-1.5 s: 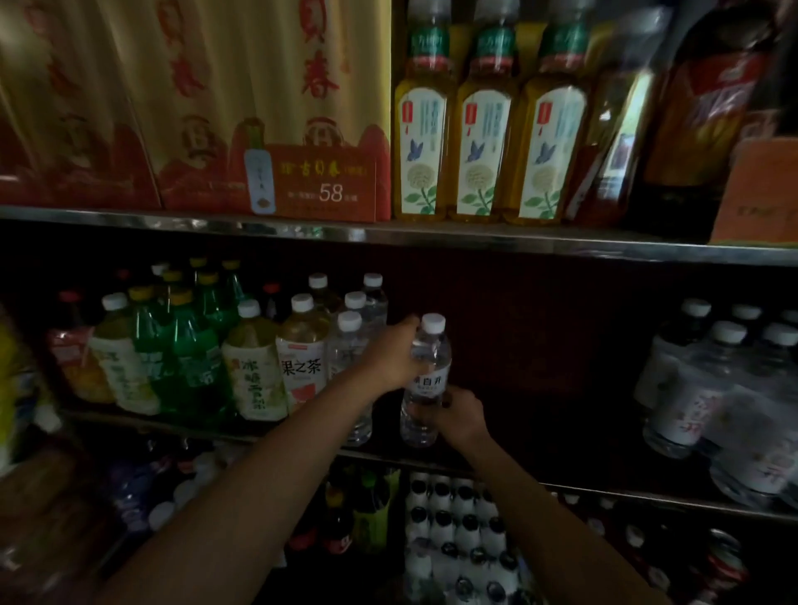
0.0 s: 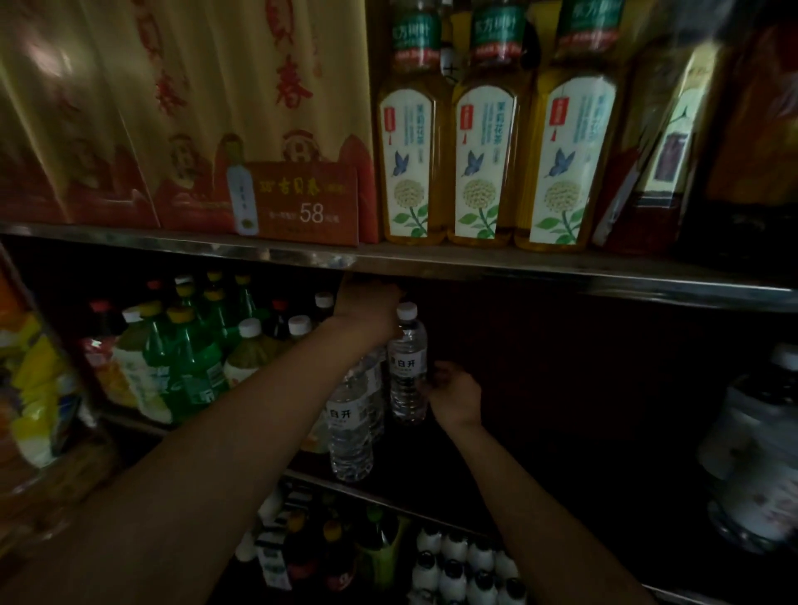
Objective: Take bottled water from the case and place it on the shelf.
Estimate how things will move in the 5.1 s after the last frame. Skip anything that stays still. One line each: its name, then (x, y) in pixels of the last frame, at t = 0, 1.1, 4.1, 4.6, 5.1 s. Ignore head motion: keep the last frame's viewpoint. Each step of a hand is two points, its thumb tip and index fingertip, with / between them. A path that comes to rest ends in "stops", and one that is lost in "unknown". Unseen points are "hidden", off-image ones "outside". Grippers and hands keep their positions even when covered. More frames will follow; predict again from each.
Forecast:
right hand: (418, 382)/(434, 369) outside unknown

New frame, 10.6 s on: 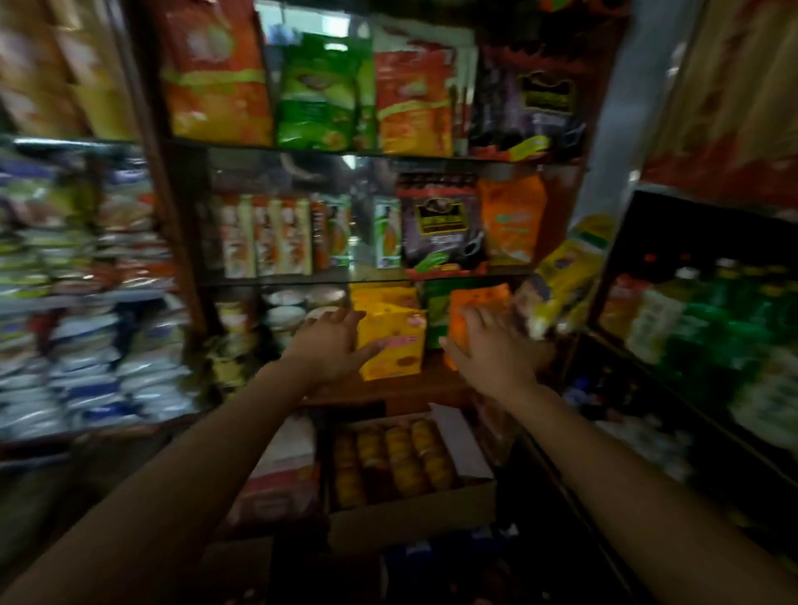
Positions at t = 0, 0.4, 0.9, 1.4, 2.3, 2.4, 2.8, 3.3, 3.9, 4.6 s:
clear water bottle with white cap: hidden outside outside outside outside outside outside (168, 523) (176, 378) (394, 376)
left hand: (385, 341)/(364, 311) (93, 430)/(79, 420) (66, 506)/(57, 495) (147, 570)/(143, 573) outside outside outside (175, 531)/(179, 525) (179, 372)/(195, 374) (394, 380)/(422, 355)
right hand: (441, 334)/(458, 309) (183, 424)/(209, 395) (141, 502)/(166, 490) (175, 567)/(197, 553) outside outside outside (149, 562)/(186, 535) (160, 409)/(180, 391) (376, 406)/(404, 395)

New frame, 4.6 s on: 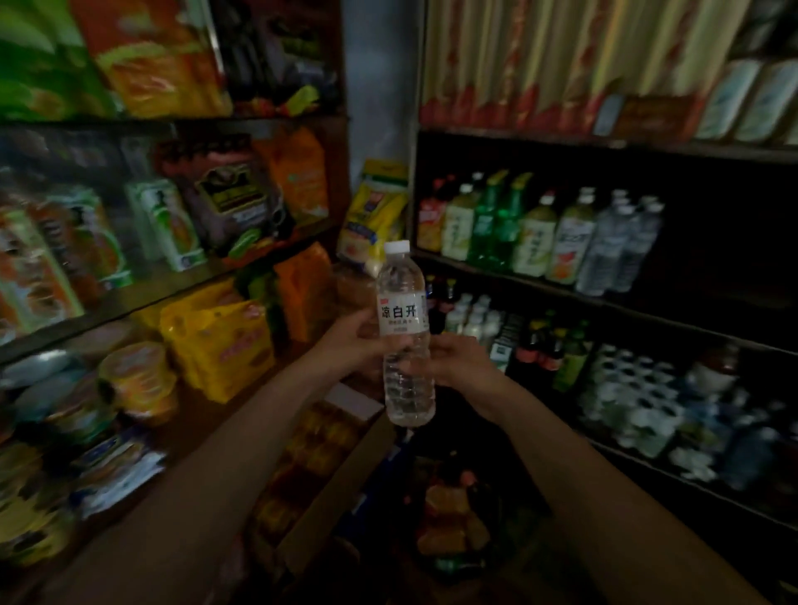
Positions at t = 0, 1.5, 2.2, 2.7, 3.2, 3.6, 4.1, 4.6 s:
clear water bottle with white cap: (405, 336) (646, 256) (639, 254) (636, 254) (641, 252) (641, 252) hidden hidden
left hand: (412, 337)/(408, 308) (656, 264)/(649, 243) (640, 259)/(634, 243) (636, 261)/(636, 244) (614, 258)/(605, 250) (502, 252)/(478, 265) (300, 417)/(258, 429) outside
right hand: (401, 369)/(404, 350) (637, 277)/(640, 271) (630, 276)/(634, 267) (626, 276)/(634, 267) (638, 248)/(653, 245) (522, 257)/(514, 243) (349, 376)/(330, 354) outside

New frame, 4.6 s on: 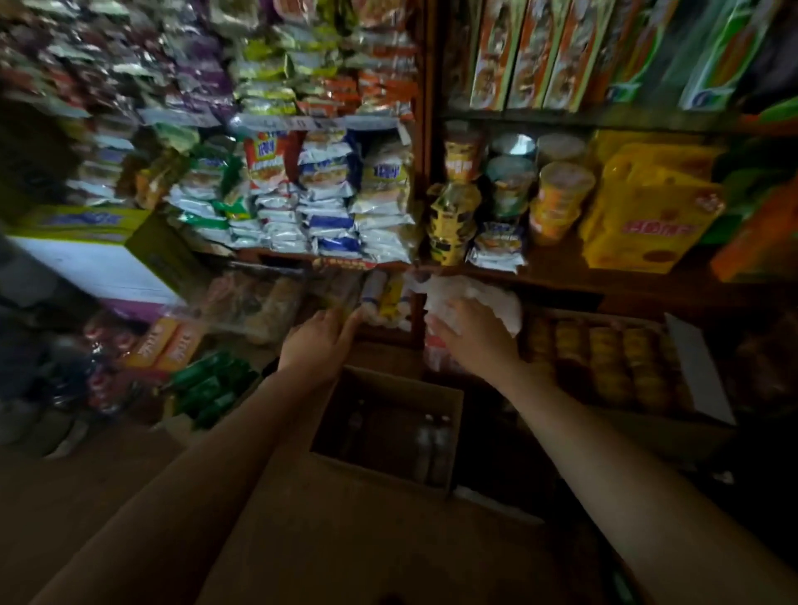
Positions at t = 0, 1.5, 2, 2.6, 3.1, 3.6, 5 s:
clear water bottle with white cap: (424, 448) (424, 448) (414, 446) (400, 412) (457, 276) (705, 181) hidden
left hand: (355, 316)/(343, 311) (415, 440)/(412, 442) (421, 440)/(413, 437) (403, 397)/(405, 406) (460, 261)/(467, 264) (756, 96)/(745, 128) unknown
right hand: (427, 313)/(445, 300) (415, 437)/(425, 440) (420, 429)/(430, 433) (392, 413)/(402, 407) (433, 285)/(451, 277) (645, 208)/(696, 206) unknown

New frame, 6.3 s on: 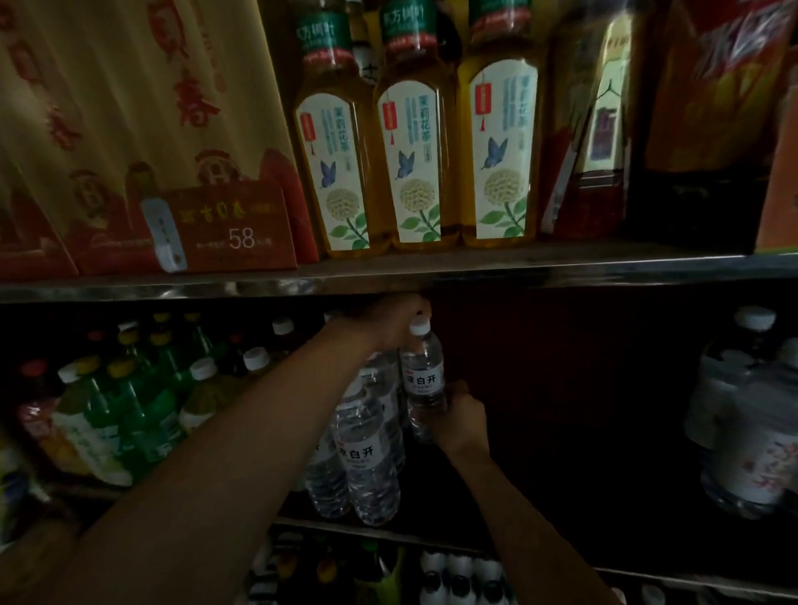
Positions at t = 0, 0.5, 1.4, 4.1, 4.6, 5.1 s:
clear water bottle with white cap: (424, 379) (422, 380) (363, 486) hidden hidden hidden
left hand: (420, 350)/(419, 326) (419, 334)/(418, 304) outside unknown
right hand: (416, 412)/(442, 394) (417, 410)/(451, 384) outside/(48, 494) unknown

